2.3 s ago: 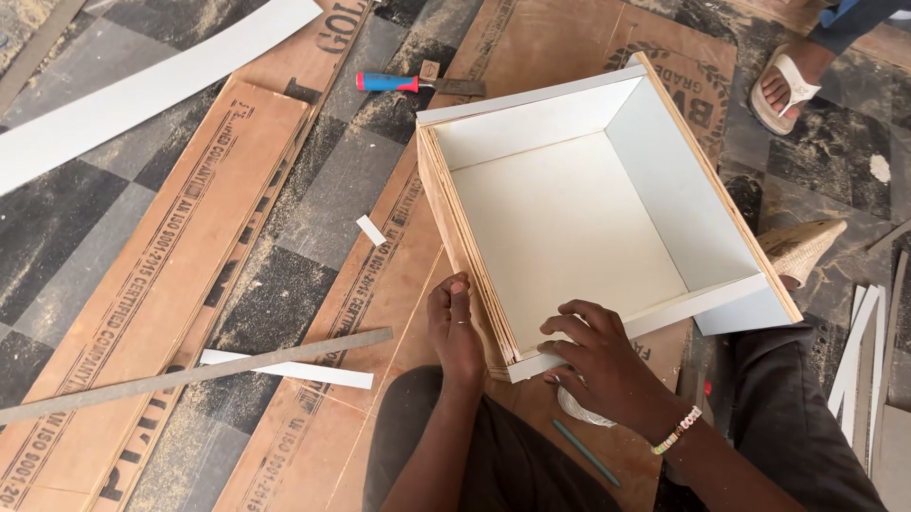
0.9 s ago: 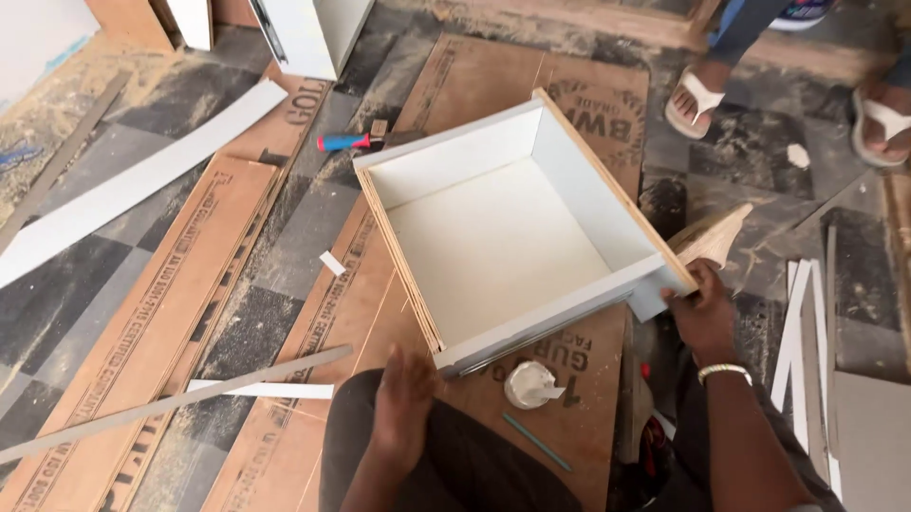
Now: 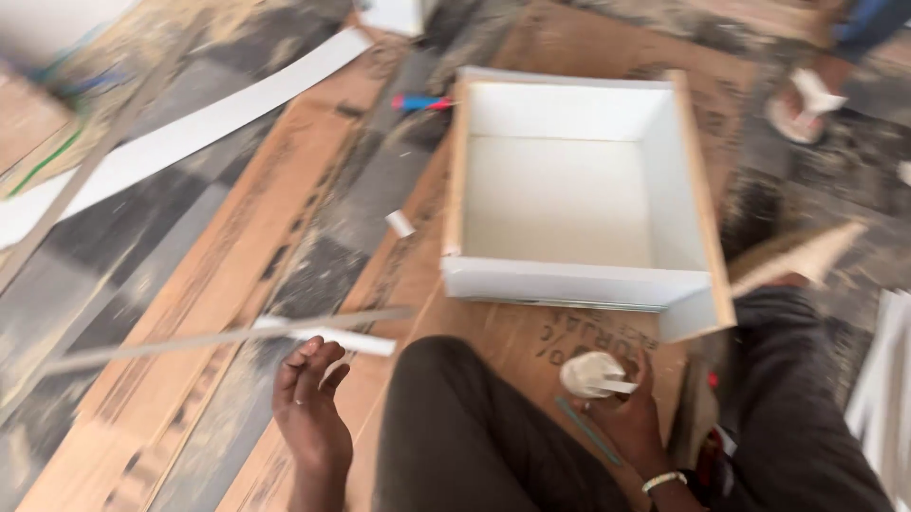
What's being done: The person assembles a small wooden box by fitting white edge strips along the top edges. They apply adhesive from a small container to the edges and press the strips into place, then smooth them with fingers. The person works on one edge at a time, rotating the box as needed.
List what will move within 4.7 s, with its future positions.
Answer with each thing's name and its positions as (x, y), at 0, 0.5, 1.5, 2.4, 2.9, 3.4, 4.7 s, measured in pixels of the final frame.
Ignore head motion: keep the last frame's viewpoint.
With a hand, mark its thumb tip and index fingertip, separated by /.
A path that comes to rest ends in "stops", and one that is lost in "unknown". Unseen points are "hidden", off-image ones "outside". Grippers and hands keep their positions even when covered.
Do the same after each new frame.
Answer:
white-lined wooden drawer box: (576, 206) (576, 206) (576, 206) (576, 206) (576, 206) (576, 206) (595, 166)
small white glue container with spreader: (592, 375) (475, 378) (269, 410) hidden hidden hidden hidden
masking tape roll: hidden outside outside (638, 415) (699, 313) (707, 280) (689, 282)
left hand: (304, 356)/(313, 341) (433, 436)/(397, 373) outside/(281, 489) (645, 433)/(629, 381) (682, 253)/(671, 258) (697, 218)/(680, 219) (669, 253)/(680, 239)
right hand: (577, 399)/(639, 346) (445, 422)/(498, 327) (597, 449)/(585, 439) (639, 452)/(628, 447) (681, 310)/(699, 300) (689, 269)/(685, 267) (679, 273)/(674, 269)

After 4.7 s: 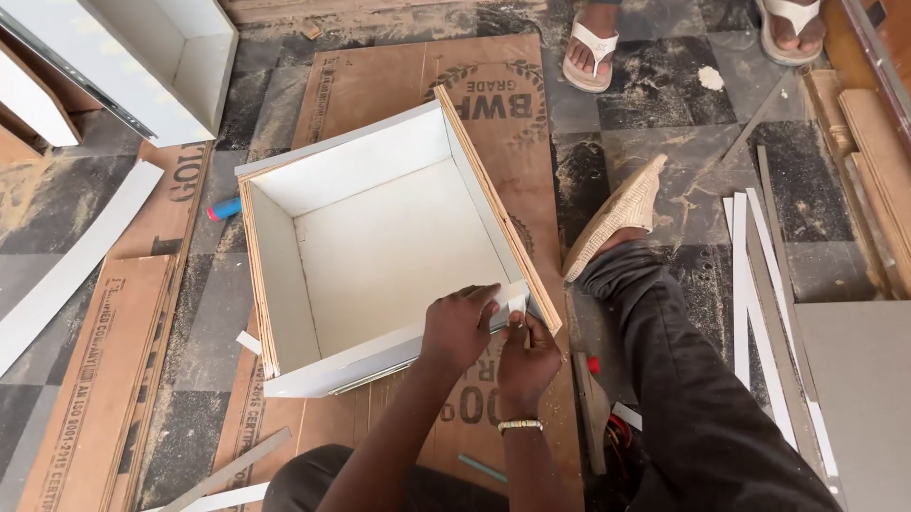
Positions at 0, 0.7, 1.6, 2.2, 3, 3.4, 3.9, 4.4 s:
white-lined wooden drawer box: (387, 249) (381, 250) (361, 262) (369, 264) (369, 264) (387, 258) stops
masking tape roll: (518, 336) (520, 331) (536, 431) (528, 404) (469, 371) (470, 373) (475, 384) (474, 409)
left hand: (490, 310)/(497, 290) (518, 305)/(509, 281) (508, 312)/(500, 291) (497, 309)/(485, 279) (462, 282)/(447, 290) (475, 312)/(451, 326) (481, 337)/(468, 319) (478, 326)/(462, 318)
right hand: (519, 318)/(515, 313) (522, 311)/(521, 304) (527, 416)/(524, 406) (521, 406)/(562, 363) (478, 329)/(483, 325) (476, 334)/(481, 341) (482, 341)/(482, 341) (476, 394)/(476, 395)

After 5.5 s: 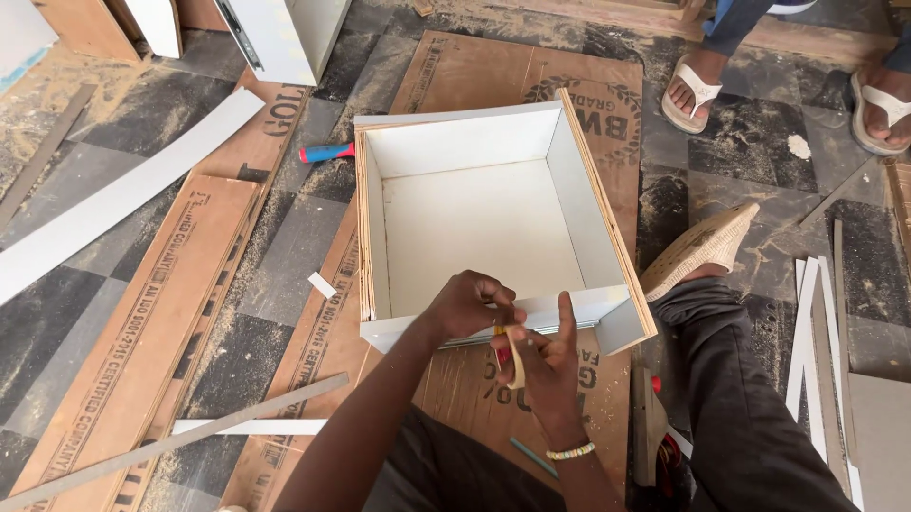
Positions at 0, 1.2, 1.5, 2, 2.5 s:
masking tape roll: (508, 356) (498, 360) (499, 363) (518, 348) (570, 402)
left hand: (521, 316)/(511, 313) (515, 309)/(489, 306) (523, 319)/(511, 307) (526, 320)/(504, 308) (539, 335)/(522, 317)
right hand: (524, 330)/(567, 298) (517, 328)/(517, 331) (513, 328)/(517, 328) (519, 330)/(519, 333) (562, 391)/(571, 381)

